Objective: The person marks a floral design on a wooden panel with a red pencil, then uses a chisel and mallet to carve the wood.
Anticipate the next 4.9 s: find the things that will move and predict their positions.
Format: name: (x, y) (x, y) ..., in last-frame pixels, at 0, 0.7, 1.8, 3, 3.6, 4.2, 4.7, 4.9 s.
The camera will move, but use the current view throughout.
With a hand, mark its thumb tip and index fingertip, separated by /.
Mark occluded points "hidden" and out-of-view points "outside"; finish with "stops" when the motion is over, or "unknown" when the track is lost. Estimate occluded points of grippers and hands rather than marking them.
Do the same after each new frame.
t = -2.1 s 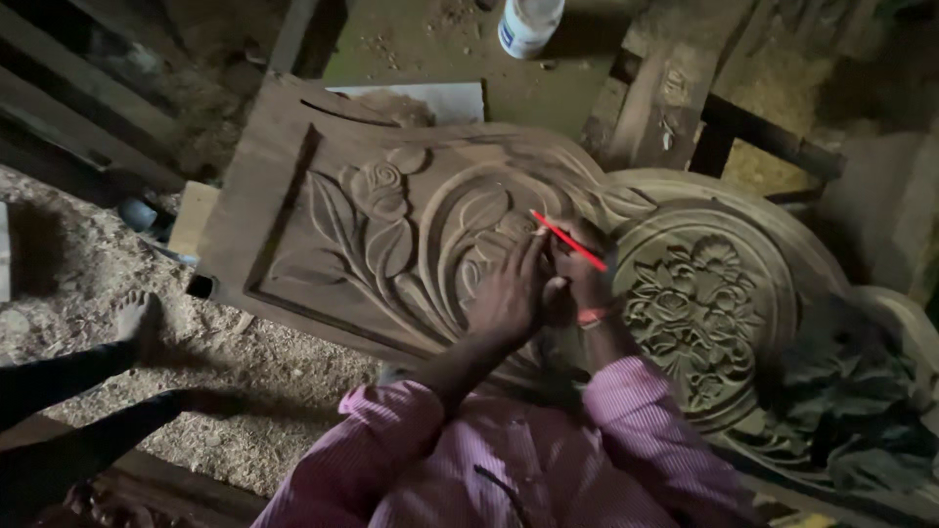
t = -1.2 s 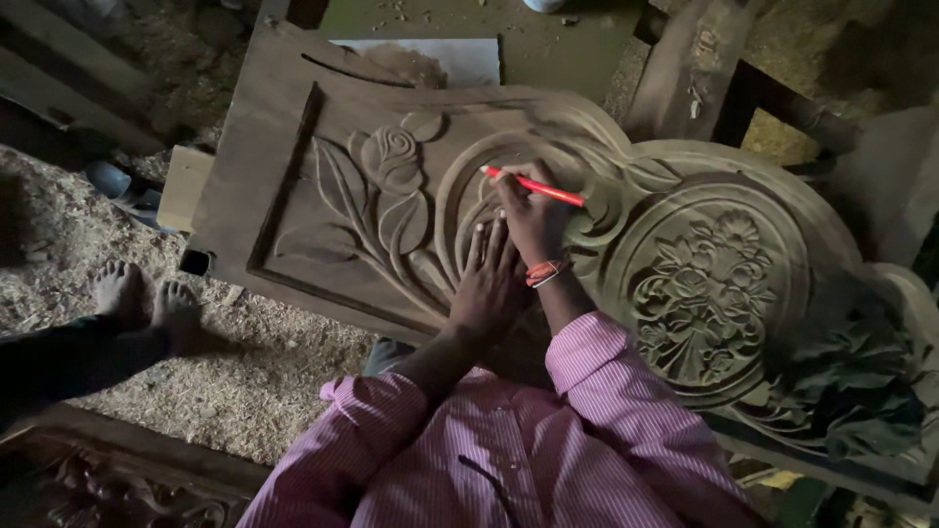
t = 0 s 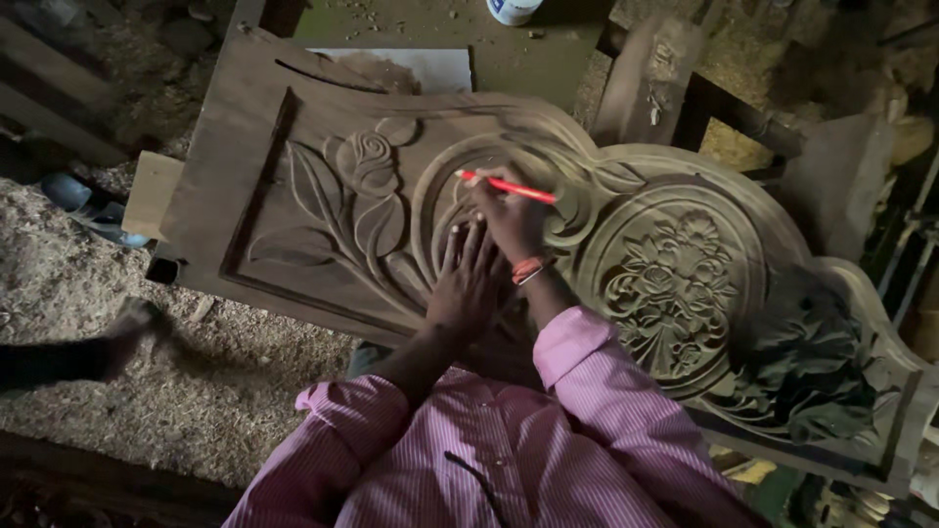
red pencil: (508, 186) (576, 191) (596, 205) (628, 216) (640, 243) (629, 253) (634, 236) (624, 246)
right hand: (474, 181)/(477, 177) (542, 182)/(539, 183) (564, 203)/(569, 199) (598, 210)/(598, 207) (610, 234)/(605, 232) (606, 236)/(609, 259) (618, 234)/(628, 251) (624, 232)/(644, 237)

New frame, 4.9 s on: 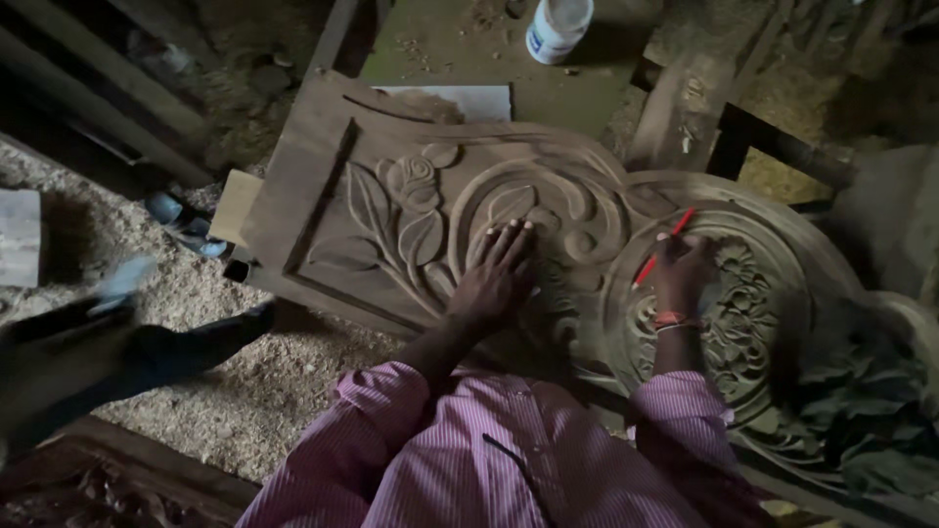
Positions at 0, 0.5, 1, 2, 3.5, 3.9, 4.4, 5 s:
red pencil: (663, 248) (638, 244) stops
left hand: (532, 288)/(534, 249) (503, 306)/(513, 280) (422, 266)/(409, 245) (411, 221)/(408, 223) (448, 260)/(441, 238) (461, 235)/(460, 222) (504, 209)/(517, 203) (523, 210)/(529, 207)
right hand: (661, 234)/(684, 240) (478, 213)/(475, 203) (462, 213)/(453, 206) (515, 231)/(513, 223) (548, 298)/(551, 277) (555, 298)/(555, 291) (552, 284)/(547, 272) (549, 279)/(547, 268)

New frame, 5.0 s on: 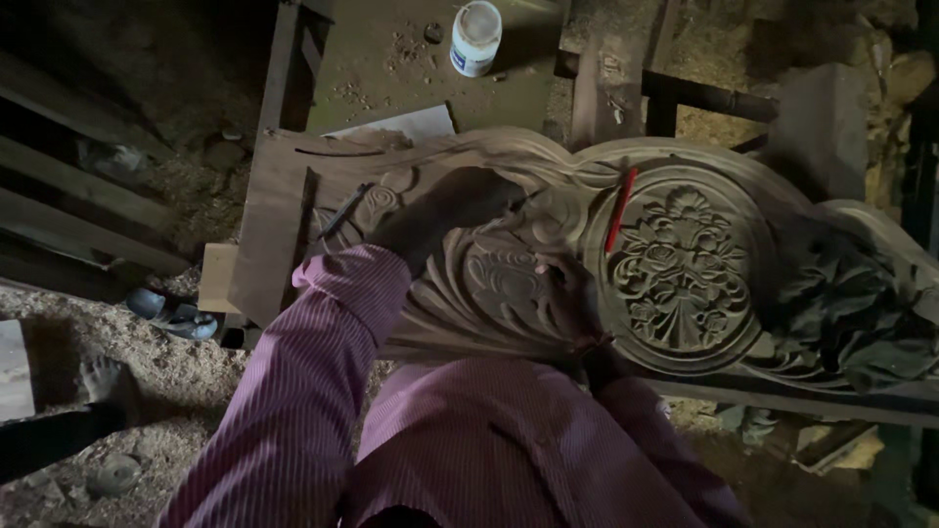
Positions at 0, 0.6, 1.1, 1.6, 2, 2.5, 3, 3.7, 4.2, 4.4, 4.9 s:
thin metal chisel: (515, 204) (464, 219) (420, 231) (292, 225) (354, 219) (439, 211) (534, 203) (505, 193) (492, 212) stops
long flat bar mallet: hidden hidden hidden hidden hidden hidden (546, 196) (606, 233) (583, 207) (566, 204) (581, 202)
left hand: (505, 207)/(511, 203) (460, 262)/(461, 245) (426, 253)/(430, 242) (300, 221)/(308, 220) (141, 317)/(130, 307) (57, 323)/(57, 330) (542, 243)/(517, 198) (502, 200)/(509, 198) (502, 205)/(514, 206) (504, 206)/(514, 207) (509, 198)/(507, 202)
right hand: (544, 266)/(539, 256) (535, 268)/(538, 246) (513, 276)/(524, 254) (526, 272)/(527, 262) (536, 271)/(535, 263) (532, 260)/(533, 250) (529, 288)/(530, 261) (586, 290)/(593, 285) (573, 264)/(580, 245) (564, 258)/(580, 233) (570, 260)/(583, 221)

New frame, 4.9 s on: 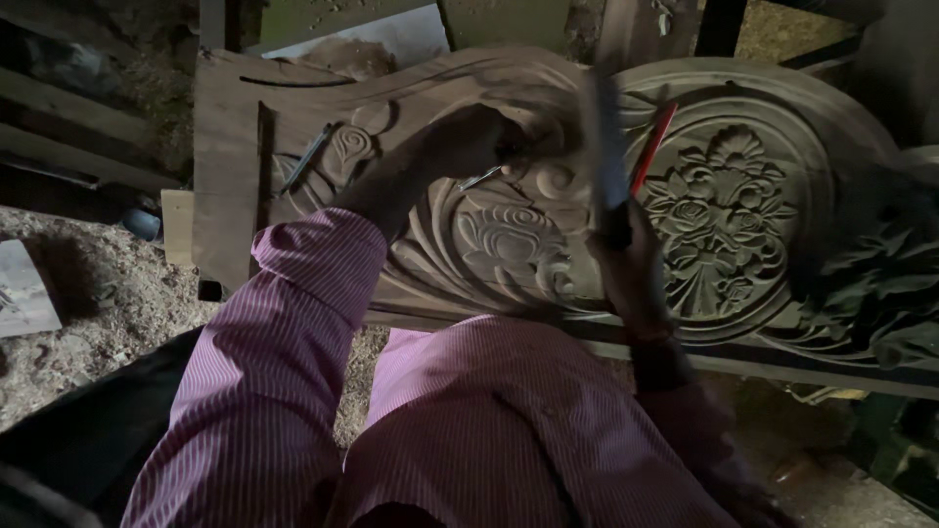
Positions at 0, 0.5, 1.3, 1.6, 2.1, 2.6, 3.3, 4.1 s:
thin metal chisel: (499, 167) (506, 162) (499, 160) (500, 156) (496, 155) (499, 152) (495, 145) (499, 140)
long flat bar mallet: (607, 161) (586, 166) (623, 144) (626, 140) (578, 155) (629, 125) (611, 120) (578, 128)
left hand: (518, 156)/(516, 160) (509, 159)/(510, 160) (503, 154)/(510, 153) (500, 150)/(510, 148) (496, 148)/(508, 149) (494, 153)/(507, 145) (490, 147)/(500, 142) (494, 150)/(499, 143)
right hand: (591, 235)/(609, 185) (593, 239)/(606, 193) (602, 227)/(615, 191) (601, 224)/(614, 191) (600, 220)/(615, 180) (606, 209)/(620, 176) (601, 200)/(616, 153) (597, 197)/(611, 151)

